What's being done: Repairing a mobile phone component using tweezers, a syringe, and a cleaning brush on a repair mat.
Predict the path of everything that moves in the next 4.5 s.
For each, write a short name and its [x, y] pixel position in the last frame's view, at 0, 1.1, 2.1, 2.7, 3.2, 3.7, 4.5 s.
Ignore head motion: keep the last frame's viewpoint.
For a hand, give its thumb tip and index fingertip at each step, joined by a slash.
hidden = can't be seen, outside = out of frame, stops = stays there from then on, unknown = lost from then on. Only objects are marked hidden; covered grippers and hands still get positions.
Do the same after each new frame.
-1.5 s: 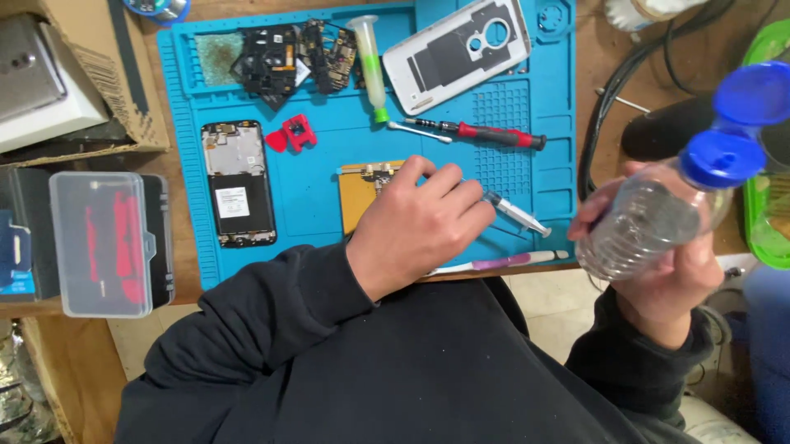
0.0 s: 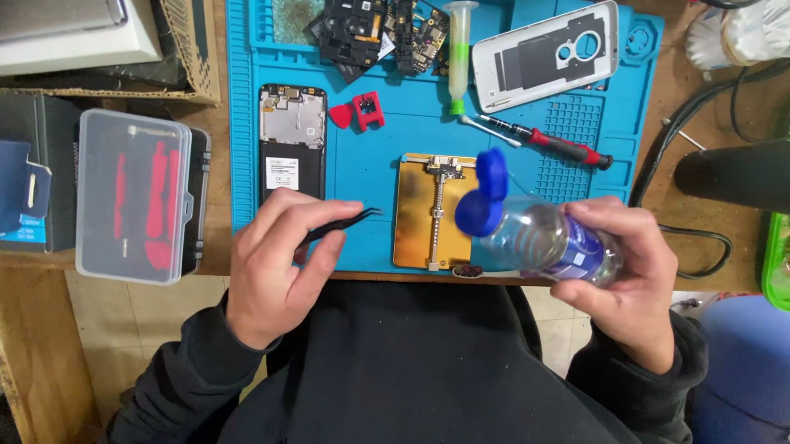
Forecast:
clear plastic bottle with blue flip cap: [547, 239] [515, 246] [515, 241] [509, 233] [515, 232] [508, 227] [542, 240]
black curved tweezers: [333, 227] [335, 251] [355, 245] [358, 243] [362, 240] [364, 241] [345, 253]
left hand: [340, 230]/[355, 208] [340, 256]/[352, 247] [344, 256]/[353, 250] [347, 255]/[354, 254] [352, 250]/[360, 250] [355, 251]/[364, 250] [346, 259]/[358, 250]
right hand: [559, 292]/[580, 216] [529, 295]/[539, 214] [529, 291]/[539, 205] [525, 281]/[537, 194] [531, 281]/[543, 190] [524, 279]/[536, 186] [562, 285]/[573, 196]

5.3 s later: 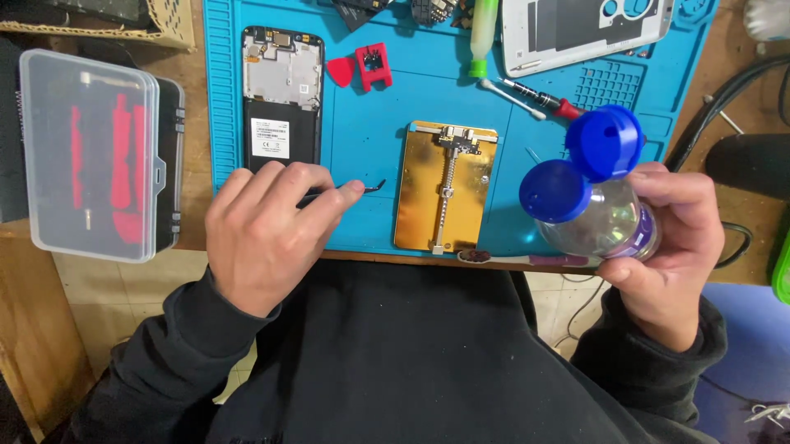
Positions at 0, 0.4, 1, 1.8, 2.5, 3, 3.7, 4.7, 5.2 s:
clear plastic bottle with blue flip cap: [595, 218] [599, 216] [707, 192] [729, 54] [747, 2] outside outside outside outside
black curved tweezers: [331, 192] [337, 191] [339, 185] [370, 187] [370, 189] [377, 185] [373, 195] [362, 187] [332, 185]
left hand: [359, 179]/[333, 199] [342, 163]/[360, 183] [362, 179]/[357, 186] [382, 192]/[387, 161] [382, 188]/[396, 174] [384, 192]/[399, 176] [382, 201]/[398, 183] [379, 193]/[389, 163] [342, 186]/[342, 167]
right hand: [616, 272]/[638, 191] [619, 270]/[645, 189] [693, 227]/[732, 171] [666, 89]/[782, 56] [767, 29]/outside outside unknown

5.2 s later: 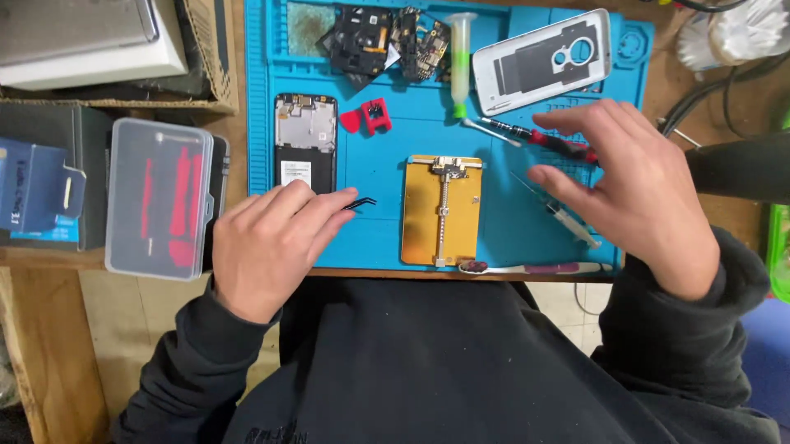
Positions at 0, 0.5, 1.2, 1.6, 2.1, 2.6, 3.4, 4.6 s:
black curved tweezers: [343, 207] [381, 214] [380, 213] [413, 231] [467, 259] [445, 257] [442, 268] [446, 241]
left hand: [352, 208]/[351, 192] [384, 209]/[351, 223] [379, 213]/[348, 226] [416, 243]/[409, 232] [447, 263]/[436, 250] [421, 262]/[422, 254] [406, 280]/[421, 256] [402, 234]/[402, 228]
right hand: [535, 171]/[542, 123] [527, 225]/[532, 185] [524, 238]/[524, 199] [494, 254]/[488, 218] [481, 272]/[475, 255] [471, 259]/[476, 250] [421, 262]/[422, 252] [435, 248]/[442, 243]

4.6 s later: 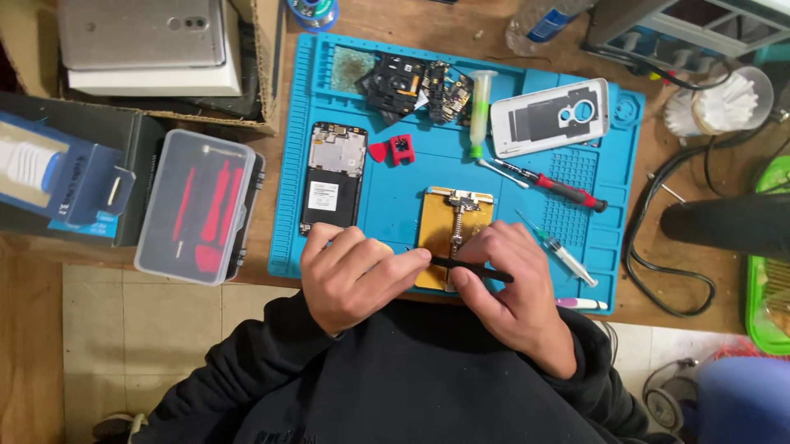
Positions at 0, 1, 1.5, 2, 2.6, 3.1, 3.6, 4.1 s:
black curved tweezers: [464, 266] [643, 248] [671, 254] [628, 259] [535, 231] [496, 212] [502, 209] [506, 204]
left hand: [426, 257]/[425, 252] [411, 254]/[429, 242] [499, 214]/[498, 181] [528, 220]/[498, 208] [442, 280]/[401, 286] [442, 268]/[424, 282] [456, 277]/[432, 289] [458, 275]/[435, 272]
right hand: [455, 272]/[458, 269] [645, 257]/[629, 245] [672, 257]/[657, 254] [631, 255]/[617, 257] [536, 236]/[529, 232] [503, 217]/[489, 215] [509, 214]/[494, 212] [518, 207]/[500, 205]

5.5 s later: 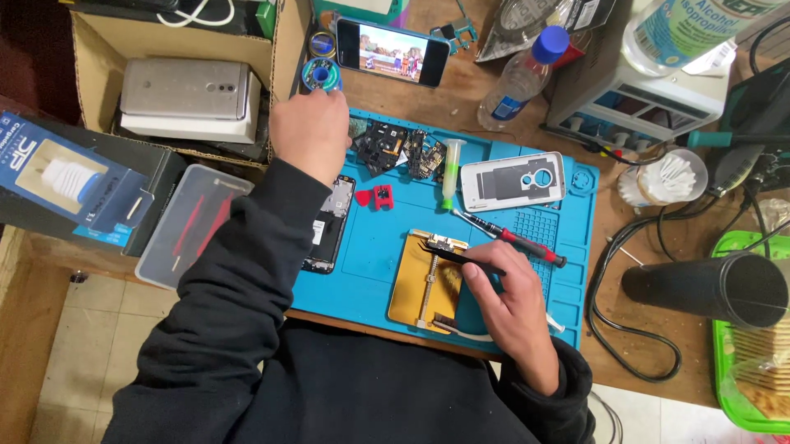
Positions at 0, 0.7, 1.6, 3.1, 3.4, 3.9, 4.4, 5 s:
small dirty green sponge: [358, 130] [358, 130] [360, 131] hidden [383, 265] [383, 263] [368, 273] [386, 246]
left hand: [344, 140]/[328, 116] [348, 140]/[328, 132] [346, 131]/[325, 125] [354, 210]/[344, 231] [367, 247]/[372, 250] [371, 308]/[398, 264] [353, 310]/[380, 275] [392, 324]/[397, 247]
right hand: [469, 264]/[460, 261] [468, 265]/[464, 266] [467, 267]/[464, 266] [477, 264]/[475, 266] [473, 264]/[472, 266] [469, 264]/[467, 266] stops

